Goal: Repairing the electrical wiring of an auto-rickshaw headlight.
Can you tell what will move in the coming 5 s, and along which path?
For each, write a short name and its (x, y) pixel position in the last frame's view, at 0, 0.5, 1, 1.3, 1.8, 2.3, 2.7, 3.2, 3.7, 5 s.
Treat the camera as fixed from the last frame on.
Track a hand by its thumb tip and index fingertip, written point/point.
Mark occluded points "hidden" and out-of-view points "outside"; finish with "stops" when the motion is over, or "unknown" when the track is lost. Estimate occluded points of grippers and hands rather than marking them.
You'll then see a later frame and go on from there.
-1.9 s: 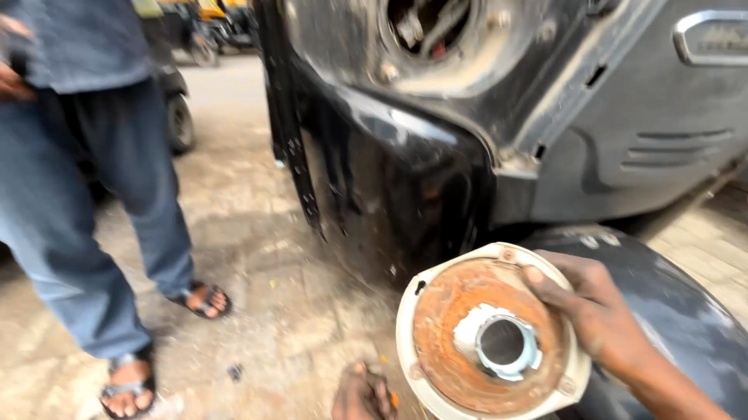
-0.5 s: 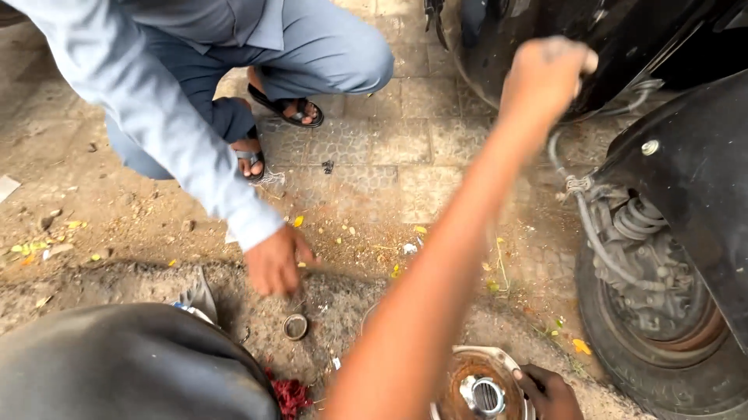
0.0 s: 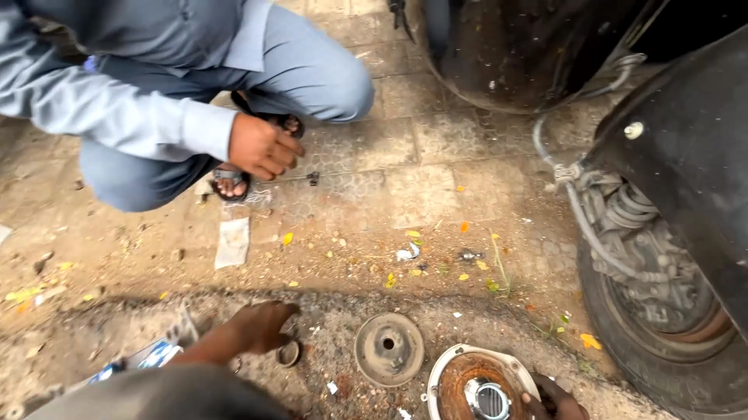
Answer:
rusty round headlight housing: (485, 397) (472, 360) hidden hidden hidden hidden hidden hidden hidden hidden
black electrical tape roll: (288, 351) (295, 283) (501, 126) (587, 118) (595, 126) (589, 145) (571, 149) (588, 158) (572, 211) (527, 209)
left hand: (292, 342)/(302, 319) (286, 275)/(287, 266) (491, 186)/(497, 123) (560, 179)/(568, 111) (582, 185)/(609, 93) (599, 211)/(635, 102) (572, 214)/(616, 97) (577, 222)/(623, 97) (577, 184)/(556, 150) (549, 218)/(540, 188)
right hand: (526, 388)/(531, 373) (586, 360)/(586, 347) (739, 160)/(708, 136) (633, 139)/(617, 132) (633, 154)/(630, 130) (630, 137)/(622, 145) (658, 107)/(604, 127) (639, 109)/(624, 127) (649, 130)/(631, 135) (614, 135)/(576, 144)

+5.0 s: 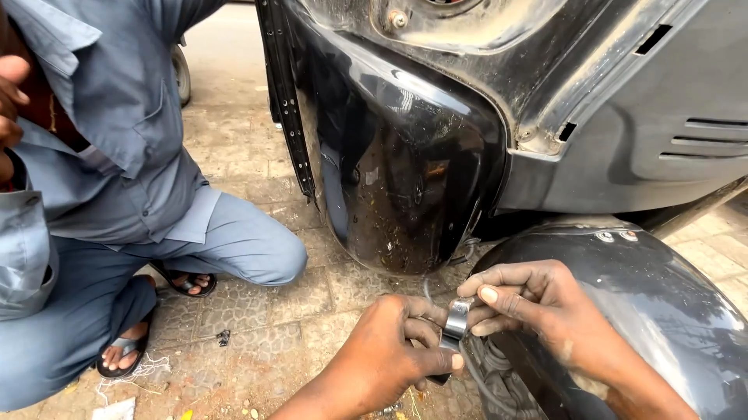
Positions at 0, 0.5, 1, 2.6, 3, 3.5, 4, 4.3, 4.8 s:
black electrical tape roll: (442, 359) (436, 360) (444, 367) (596, 320) (471, 366) (462, 353) (457, 346) (466, 339) (455, 328)
left hand: (459, 359)/(449, 331) (465, 372)/(454, 336) (468, 363)/(460, 335) (592, 315)/(568, 277) (491, 356)/(477, 326) (482, 345)/(471, 326) (479, 327)/(474, 331) (474, 309)/(479, 322) (461, 292)/(474, 314)
right hand: (485, 289)/(466, 294) (482, 308)/(467, 303) (483, 327)/(470, 315) (573, 261)/(560, 256) (502, 323)/(489, 313) (492, 321)/(491, 317) (494, 305)/(483, 299) (484, 298)/(479, 287) (486, 301)/(474, 280)

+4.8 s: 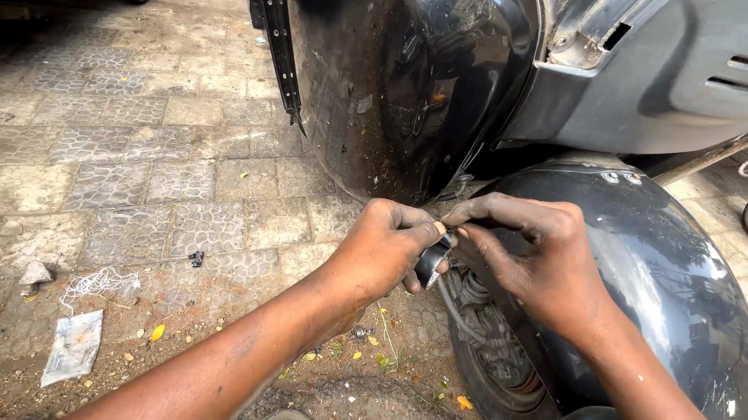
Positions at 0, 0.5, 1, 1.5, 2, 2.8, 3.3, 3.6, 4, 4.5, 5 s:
black electrical tape roll: (430, 262) (425, 260) (426, 262) (427, 266) (431, 274) (431, 271) (432, 257) (436, 248) stops
left hand: (441, 227)/(451, 252) (440, 229)/(443, 246) (436, 233)/(438, 245) (438, 239)/(442, 251) (441, 255)/(445, 256) (433, 258)/(438, 243) (434, 256)/(430, 231) (436, 257)/(426, 215) (422, 252)/(425, 205) stops
right hand: (466, 237)/(457, 214) (456, 238)/(453, 225) (455, 229)/(448, 218) (460, 239)/(452, 224) (455, 235)/(454, 213) (452, 236)/(451, 223) (455, 239)/(456, 232) (458, 237)/(456, 229) (458, 242)/(447, 220) (455, 240)/(453, 228) (456, 244)/(448, 231)

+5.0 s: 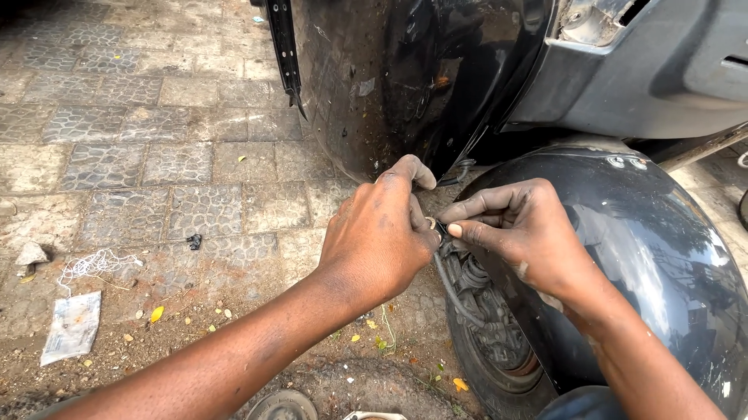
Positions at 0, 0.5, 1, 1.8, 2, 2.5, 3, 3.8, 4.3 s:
left hand: (424, 235)/(425, 192) (429, 239)/(428, 194) (439, 245)/(427, 197) (432, 252)/(434, 206) (430, 257)/(435, 208) (436, 261)/(441, 209) (432, 254)/(435, 203) (432, 256)/(438, 207) (430, 247)/(435, 195)
right hand: (455, 229)/(447, 215) (451, 234)/(444, 216) (456, 215)/(455, 216) (463, 230)/(465, 227) (461, 235)/(463, 231) (453, 236)/(448, 218) (454, 237)/(457, 232) (445, 238)/(440, 222) (448, 224)/(444, 220)

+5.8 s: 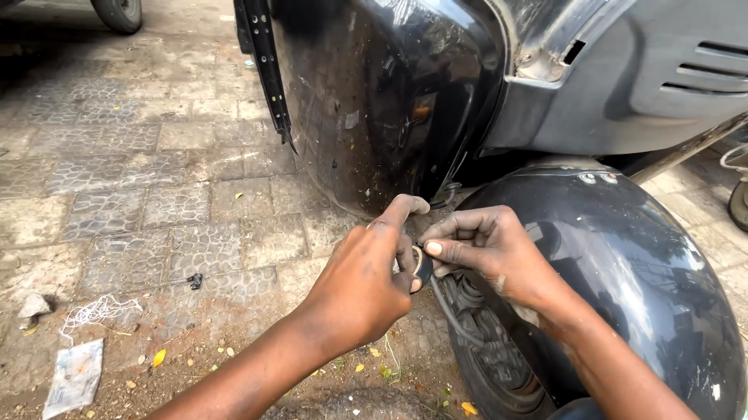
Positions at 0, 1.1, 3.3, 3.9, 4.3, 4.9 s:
black electrical tape roll: (417, 265) (418, 224) hidden (452, 238) (440, 243) (438, 245)
left hand: (399, 278)/(425, 207) (396, 243)/(418, 164) unknown
right hand: (432, 240)/(423, 241) (442, 204)/(436, 203) unknown

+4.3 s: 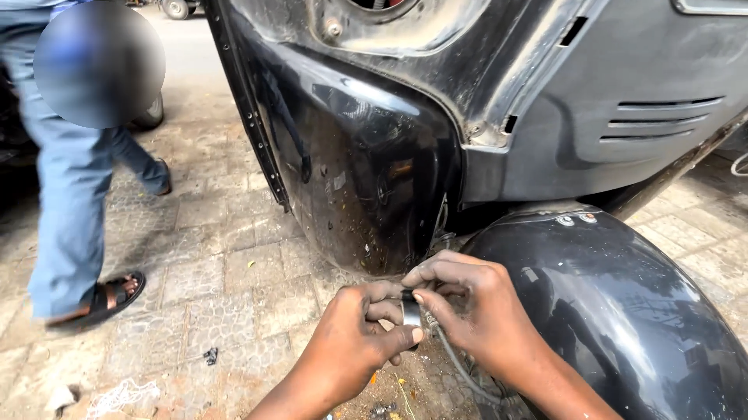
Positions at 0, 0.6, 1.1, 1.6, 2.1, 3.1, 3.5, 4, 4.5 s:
black electrical tape roll: (410, 315) (408, 316) (407, 311) (418, 304) (401, 293) (410, 302) (403, 297) (403, 305) (410, 312)
left hand: (419, 330)/(405, 293) (416, 340)/(419, 301) (401, 340)/(406, 280) (402, 332)/(396, 274) (385, 320)/(406, 282) (404, 326)/(411, 282) (387, 320)/(410, 277) (386, 323)/(410, 287) (388, 337)/(417, 295)
right hand: (419, 297)/(412, 283) (425, 301)/(418, 282) (423, 309)/(414, 296) (433, 279)/(432, 278) (429, 279)/(417, 267) (431, 281)/(438, 269) (427, 281)/(420, 267) (423, 294)/(421, 293) (426, 298)/(429, 303)

